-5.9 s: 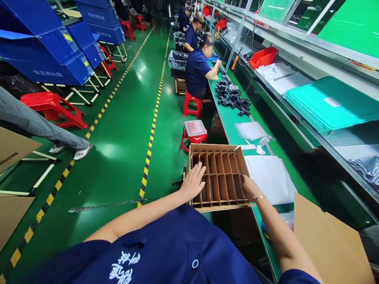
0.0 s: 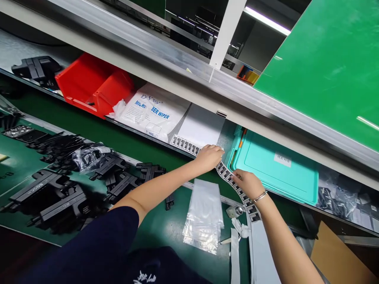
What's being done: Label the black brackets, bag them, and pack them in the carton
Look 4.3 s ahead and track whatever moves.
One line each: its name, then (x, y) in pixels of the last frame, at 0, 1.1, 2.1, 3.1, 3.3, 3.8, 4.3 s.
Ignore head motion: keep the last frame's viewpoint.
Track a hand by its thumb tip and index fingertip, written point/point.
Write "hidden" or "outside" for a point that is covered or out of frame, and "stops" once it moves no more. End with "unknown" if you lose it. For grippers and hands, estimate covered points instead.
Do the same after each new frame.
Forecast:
strip of printed labels: (223, 170) (214, 164) (203, 161) (217, 162) (214, 167) (225, 197) (251, 274)
left hand: (220, 159)/(222, 158) (179, 143)/(183, 145) (199, 150)/(198, 152) (198, 135)/(201, 127) (212, 165)/(212, 165) (231, 174)/(229, 179) outside
right hand: (233, 177)/(232, 179) (231, 170)/(232, 175) (205, 153)/(204, 156) (220, 149)/(218, 153) (220, 154)/(217, 156) (228, 224)/(226, 231) outside

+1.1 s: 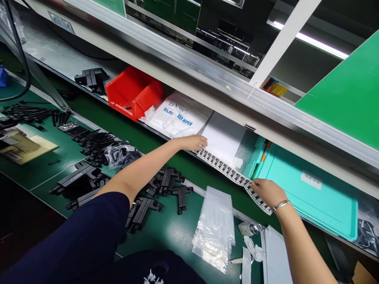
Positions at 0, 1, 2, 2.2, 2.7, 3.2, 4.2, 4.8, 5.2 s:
strip of printed labels: (232, 174) (221, 171) (236, 174) (234, 179) (243, 213) outside outside outside outside
left hand: (200, 150)/(204, 152) (221, 160)/(220, 162) (222, 145)/(225, 137) (236, 178)/(235, 178) (256, 190)/(252, 194) outside outside outside outside
right hand: (252, 184)/(252, 189) (227, 164)/(225, 167) (245, 162)/(241, 166) (246, 168)/(241, 169) (249, 244)/(245, 251) outside outside outside outside

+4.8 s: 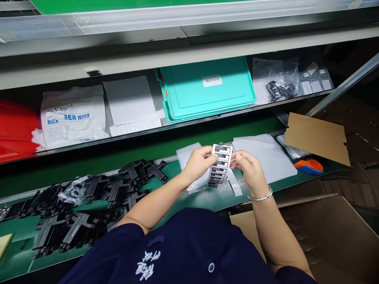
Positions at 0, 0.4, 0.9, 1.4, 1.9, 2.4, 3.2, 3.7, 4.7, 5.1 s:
strip of printed labels: (220, 164) (223, 160) (218, 161) (215, 159) (212, 165) (211, 168) stops
left hand: (219, 156)/(220, 160) (222, 167)/(225, 165) (218, 162)/(222, 160) (214, 160)/(218, 158) (211, 163)/(209, 163) (210, 165)/(212, 163) (208, 168)/(212, 163) (209, 172)/(210, 170) (212, 175)/(212, 172) (210, 167)/(208, 167)
right hand: (233, 156)/(229, 161) (230, 158)/(232, 163) (225, 165)/(226, 170) (220, 168)/(222, 172) (217, 169)/(219, 172) (217, 169)/(217, 173) (215, 173)/(216, 176) (218, 169)/(218, 174) (219, 168)/(220, 172) (216, 172)/(217, 175)

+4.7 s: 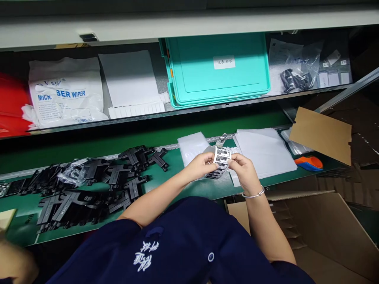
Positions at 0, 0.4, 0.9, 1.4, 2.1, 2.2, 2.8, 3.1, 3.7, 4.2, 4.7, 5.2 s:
strip of printed labels: (221, 161) (218, 161) (218, 162) (218, 163) (223, 169) (227, 174) (220, 161) (226, 161) (232, 164) (229, 163) (224, 180) (221, 168)
blank white backing strip: (235, 180) (235, 180) (235, 180) (235, 180) (235, 180) (235, 180) (235, 180) (235, 180) (235, 180) (235, 180) (235, 180) (236, 165)
left hand: (219, 166)/(219, 163) (217, 158)/(215, 158) (216, 160)/(214, 159) (216, 163)/(216, 161) (219, 178)/(223, 178) (217, 195)/(218, 198) (220, 155)/(218, 150) (225, 158)/(223, 149) (232, 159)/(234, 152) (229, 160)/(228, 158) (224, 164)/(223, 167) (218, 158)/(217, 158)
right hand: (226, 160)/(227, 163) (223, 164)/(224, 166) (223, 166)/(223, 169) (226, 162)/(224, 167) (236, 152)/(222, 161) (238, 149)/(224, 156) (216, 170)/(214, 173) (223, 174)/(224, 180) (238, 161)/(237, 163) (233, 159)/(233, 156) (242, 155)/(239, 156) (236, 175)/(236, 176)

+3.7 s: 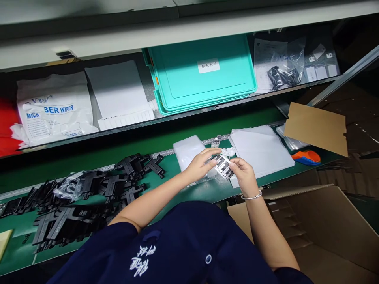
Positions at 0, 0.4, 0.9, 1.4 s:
strip of printed labels: (223, 166) (220, 165) (220, 182) (218, 170)
blank white backing strip: (234, 181) (234, 181) (234, 181) (232, 165)
left hand: (221, 162)/(224, 154) (220, 162)/(219, 160) (218, 166)/(218, 169) (214, 160)/(213, 160)
right hand: (229, 164)/(228, 165) (223, 162)/(224, 159) (236, 155)/(233, 156) (233, 176)/(234, 177)

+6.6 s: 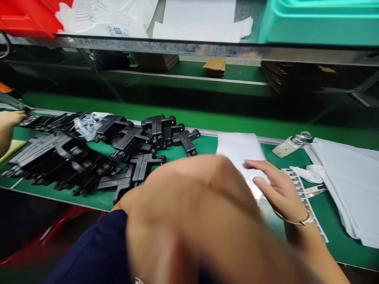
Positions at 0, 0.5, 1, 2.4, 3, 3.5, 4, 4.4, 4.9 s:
black plastic bracket: (187, 141) (185, 136) (219, 177) (224, 200) (215, 195) (207, 194) (210, 197) (212, 197) (212, 191)
right hand: (248, 175)/(241, 163) (183, 150)/(190, 137) (229, 180)/(221, 182) (231, 207)/(235, 189) (225, 210)/(228, 198) (234, 208)/(233, 194) (239, 206)/(237, 198) (246, 195)/(247, 216) (234, 199)/(232, 201)

